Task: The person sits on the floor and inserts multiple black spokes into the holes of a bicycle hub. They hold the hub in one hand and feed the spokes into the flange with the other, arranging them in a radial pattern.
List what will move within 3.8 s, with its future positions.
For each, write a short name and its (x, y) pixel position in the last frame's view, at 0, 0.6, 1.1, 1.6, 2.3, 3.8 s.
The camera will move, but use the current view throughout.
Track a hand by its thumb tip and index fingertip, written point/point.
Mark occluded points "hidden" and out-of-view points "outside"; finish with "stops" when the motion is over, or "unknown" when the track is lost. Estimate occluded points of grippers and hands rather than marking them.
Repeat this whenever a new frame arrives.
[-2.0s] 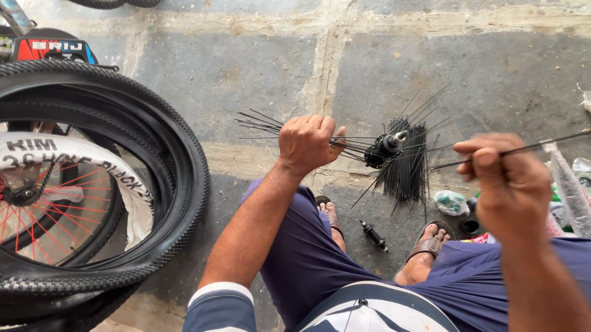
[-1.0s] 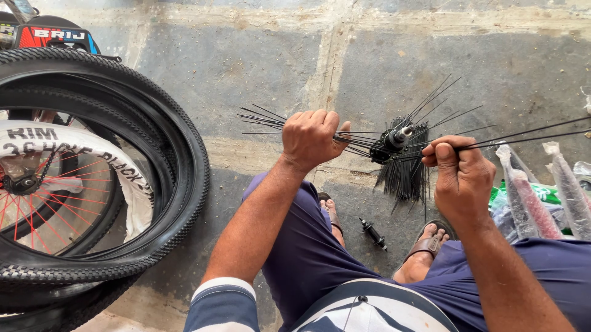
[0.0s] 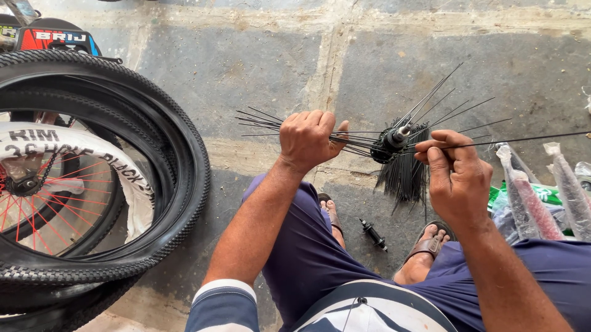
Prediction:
black bicycle hub with spokes: (390, 144) (385, 129) (382, 121) (383, 125) (389, 138) (385, 129)
handful of black spokes: hidden hidden hidden hidden (455, 180) (509, 149)
left hand: (346, 119)/(325, 131) (337, 113)/(317, 124) (336, 107)/(315, 119) (338, 109)/(319, 120) (348, 118)/(326, 125) (345, 109)/(321, 121)
right hand: (434, 147)/(436, 135) (424, 161)/(432, 158) (401, 156)/(417, 152) (412, 148)/(422, 154) (444, 168)/(442, 175) (522, 131)/(516, 131)

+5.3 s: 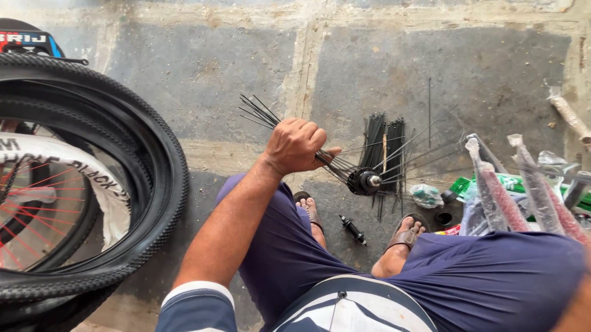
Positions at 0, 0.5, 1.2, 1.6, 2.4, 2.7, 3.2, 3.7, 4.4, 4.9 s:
black bicycle hub with spokes: (364, 182) (358, 192) (361, 193) (361, 190) (357, 182) (360, 186) (357, 179) stops
handful of black spokes: hidden (468, 171) (455, 190) (454, 196) (470, 186) (482, 205) (387, 179) (590, 98) hidden hidden
left hand: (340, 148)/(311, 145) (341, 159)/(311, 154) (344, 159)/(314, 154) (342, 158)/(311, 153) (332, 146)/(304, 143) (335, 149)/(308, 144) (332, 145)/(304, 143) (329, 140)/(298, 142) (329, 146)/(302, 143) (327, 145)/(298, 142)
right hand: (569, 168)/(560, 166) (453, 164)/(447, 161) (441, 193)/(431, 184) (436, 198)/(426, 190) (420, 166)/(411, 155) (423, 174)/(415, 161) (405, 168)/(388, 151) (551, 114)/(517, 112) outside outside/(585, 186)

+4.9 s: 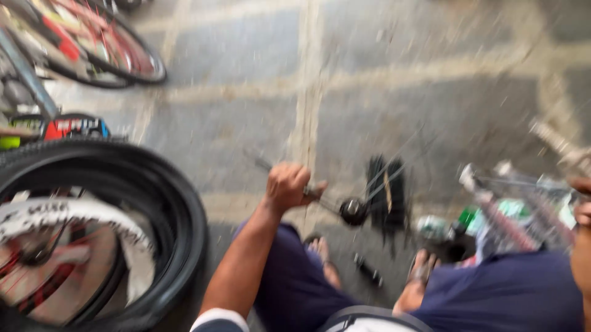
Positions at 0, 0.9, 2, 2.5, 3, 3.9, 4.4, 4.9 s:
black bicycle hub with spokes: (353, 211) (355, 217) (354, 210) (353, 208) (349, 204) (344, 217) stops
handful of black spokes: hidden (444, 195) (434, 193) (425, 187) (415, 192) (425, 211) (402, 217) (390, 222)
right hand: (561, 200)/(549, 195) (401, 198)/(394, 195) (402, 186)/(399, 187) (394, 187)/(392, 189) (385, 189)/(382, 190) (398, 198)/(391, 197) (375, 203)/(376, 199) (364, 212)/(366, 205)

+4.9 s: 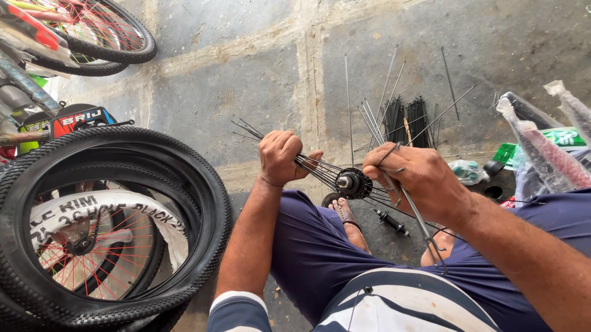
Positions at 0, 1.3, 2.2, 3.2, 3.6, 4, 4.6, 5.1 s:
black bicycle hub with spokes: (353, 184) (353, 188) (353, 177) (386, 179) (402, 172) (383, 224) (371, 182) (393, 174)
handful of black spokes: (402, 184) (393, 167) (477, 112) (422, 118) (449, 124) (457, 125) (462, 171) (487, 139)
left hand: (323, 149)/(293, 155) (325, 151)/(295, 155) (321, 145)/(292, 149) (418, 70)/(351, 88) (386, 42)/(344, 79) (386, 140)/(329, 154) (368, 97)/(315, 117) (370, 27)/(342, 75)
right hand: (370, 176)/(371, 169) (350, 156)/(353, 158) (429, 119)/(411, 114) (406, 99)/(354, 130) (406, 118)/(382, 112) (423, 134)/(409, 131) (427, 156)/(415, 151) (413, 123)/(355, 177)

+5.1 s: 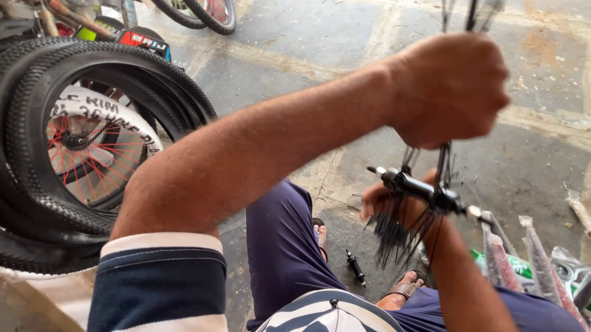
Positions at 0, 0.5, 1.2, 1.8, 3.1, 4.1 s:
black bicycle hub with spokes: (420, 191) (402, 163) (397, 199) (376, 172) (358, 168) (357, 166)
handful of black spokes: (475, 219) (498, 208) (513, 162) (539, 168) (387, 137) (368, 133)
left hand: (456, 90)/(425, 108) (371, 156)/(350, 123) (441, 209)/(430, 194) (387, 131)/(382, 152) (356, 128)/(360, 146) (353, 125)/(359, 141)
right hand: (439, 173)/(372, 194) (471, 212)/(483, 215) (503, 178)/(517, 175) (496, 191)/(501, 192) (374, 130)/(374, 131) (361, 131)/(368, 135)

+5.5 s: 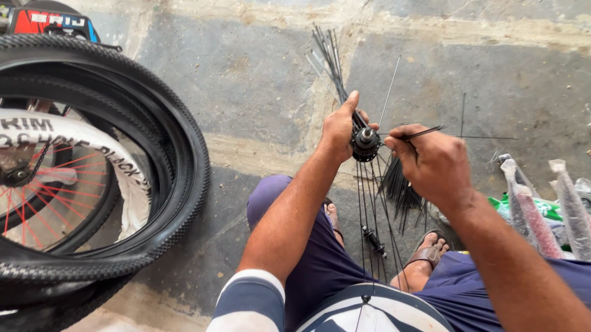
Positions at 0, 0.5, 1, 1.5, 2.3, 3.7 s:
handful of black spokes: (413, 136) (491, 121) (461, 134) (445, 135) (466, 108) hidden
left hand: (352, 94)/(361, 111) (348, 92)/(359, 112) (343, 94)/(359, 112) (342, 93)/(360, 112) (345, 94)/(363, 114) (332, 95)/(347, 113)
right hand: (391, 139)/(397, 132) (481, 118)/(473, 119) (435, 132)/(436, 136) (413, 131)/(418, 136) (467, 100)/(466, 98) (472, 93)/(480, 87)

